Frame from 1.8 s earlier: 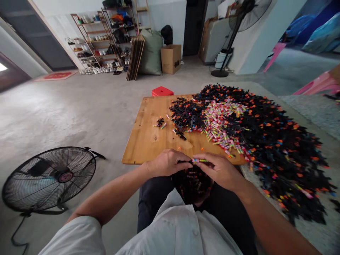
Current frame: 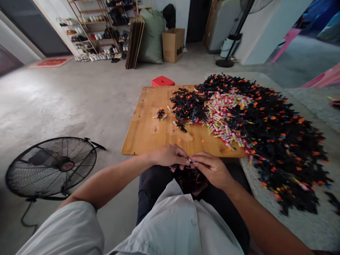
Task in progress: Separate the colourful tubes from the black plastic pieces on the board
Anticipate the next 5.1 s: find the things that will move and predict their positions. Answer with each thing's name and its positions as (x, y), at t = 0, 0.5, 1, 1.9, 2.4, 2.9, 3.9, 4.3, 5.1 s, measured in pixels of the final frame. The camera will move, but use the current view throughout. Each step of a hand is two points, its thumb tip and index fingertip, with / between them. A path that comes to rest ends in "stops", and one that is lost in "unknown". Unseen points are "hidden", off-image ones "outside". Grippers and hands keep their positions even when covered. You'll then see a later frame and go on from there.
black plastic piece: (160, 113) (160, 113) (160, 113) (159, 110) (145, 120) (145, 119) (160, 126) (165, 131) hidden
left hand: (192, 164)/(189, 169) (192, 168)/(185, 170) (189, 164)/(188, 167) (165, 116)/(161, 115) (149, 115)/(153, 121) (153, 115)/(156, 124) (167, 122)/(168, 134) (171, 128)/(176, 137) (175, 131)/(178, 129)
right hand: (195, 163)/(188, 160) (192, 167)/(186, 162) (189, 164)/(187, 163) (184, 139)/(183, 141) (165, 123)/(166, 121) (163, 135)/(163, 136) (173, 141)/(170, 144) (176, 144)/(176, 149) (198, 175)/(198, 178)

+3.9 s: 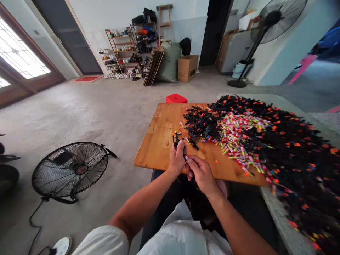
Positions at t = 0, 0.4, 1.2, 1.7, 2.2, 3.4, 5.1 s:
black plastic piece: (193, 144) (193, 144) (193, 144) (186, 138) (172, 144) (184, 152) hidden
left hand: (183, 139)/(182, 150) (185, 145)/(190, 155) (188, 148)/(191, 146) (189, 141)/(188, 140) (178, 147)/(175, 143) (191, 157)/(190, 153) (192, 141)/(192, 134)
right hand: (188, 159)/(184, 162) (191, 163)/(189, 167) (211, 200)/(210, 204) (201, 155)/(199, 159) (183, 146)/(184, 148) (194, 148)/(190, 148) (197, 143)/(198, 139)

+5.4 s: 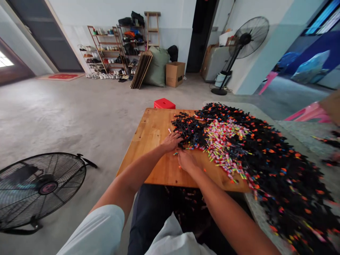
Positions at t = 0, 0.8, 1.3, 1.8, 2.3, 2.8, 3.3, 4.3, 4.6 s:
black plastic piece: hidden (184, 159) (184, 159) (192, 169) (191, 170) (190, 170) (192, 170) hidden hidden
left hand: (180, 144)/(184, 140) (183, 158)/(185, 152) (192, 169)/(191, 160) (197, 176)/(197, 169) (193, 174)/(191, 171) (192, 174)/(190, 170) (192, 174)/(190, 173) (174, 142)/(171, 140) (171, 144)/(167, 143)
right hand: (179, 155)/(177, 151) (193, 155)/(192, 153) (195, 168)/(196, 157) (205, 167)/(203, 159) (202, 169)/(196, 165) (200, 169)/(194, 166) (198, 172)/(193, 169) (199, 207)/(197, 211) (192, 154)/(188, 151)

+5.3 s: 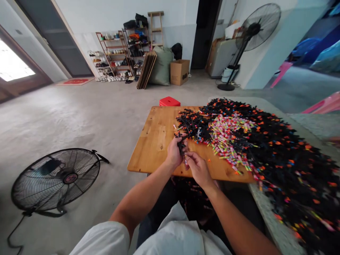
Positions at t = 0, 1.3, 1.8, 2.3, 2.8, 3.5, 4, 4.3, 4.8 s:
black plastic piece: (181, 145) (183, 143) (191, 153) hidden hidden hidden hidden hidden hidden
colourful tube: (186, 161) (193, 158) (201, 163) hidden hidden hidden hidden hidden hidden
black plastic piece: hidden hidden hidden hidden hidden hidden (180, 142) (178, 144) (198, 161)
left hand: (181, 138)/(184, 136) (184, 140)/(184, 137) (185, 144)/(186, 144) (177, 129)/(179, 126) (181, 134)/(182, 135) (168, 135)/(174, 132) (178, 143)/(179, 140) (176, 147)/(177, 143) (201, 166)/(204, 159)
right hand: (186, 157)/(184, 157) (196, 163)/(193, 157) (204, 166)/(200, 164) (203, 200)/(195, 190) unknown

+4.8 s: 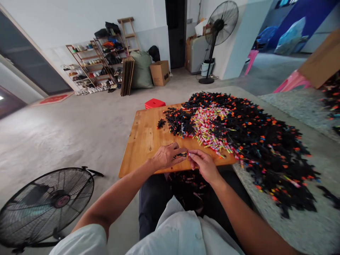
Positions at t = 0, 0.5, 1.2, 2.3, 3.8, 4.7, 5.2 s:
black plastic piece: hidden hidden hidden (173, 153) (177, 151) (179, 152) (182, 154)
colourful tube: hidden hidden hidden hidden (189, 146) (187, 151) (188, 154)
left hand: (184, 158)/(187, 151) (186, 159)/(187, 155) (185, 159)/(187, 154) (170, 152)/(177, 149) (181, 153)/(183, 152) (182, 154)/(186, 152) (182, 159)/(187, 155)
right hand: (190, 154)/(188, 154) (190, 156)/(188, 154) (190, 153)/(188, 152) (194, 162)/(193, 166) (187, 147)/(188, 147) (187, 153)/(183, 154) (188, 155)/(188, 161)

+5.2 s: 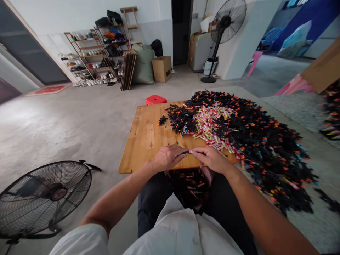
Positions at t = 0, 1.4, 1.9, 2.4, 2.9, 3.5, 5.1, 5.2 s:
black plastic piece: (184, 152) (185, 160) (186, 162) hidden hidden hidden hidden hidden
colourful tube: (191, 152) (192, 159) (191, 163) hidden hidden hidden hidden hidden
black plastic piece: hidden hidden hidden hidden (185, 128) (188, 145) hidden hidden
left hand: (186, 156)/(190, 153) (188, 166)/(189, 159) (189, 168)/(188, 164) (183, 142)/(183, 141) (187, 131)/(184, 127) (197, 149)/(195, 149) (189, 157)/(190, 157) (196, 150)/(202, 147)
right hand: (191, 153)/(191, 159) (191, 161)/(187, 163) (190, 166)/(188, 172) (193, 167)/(193, 169) (191, 151)/(190, 152) (200, 142)/(197, 142) (196, 178)/(196, 181) (206, 156)/(203, 158)

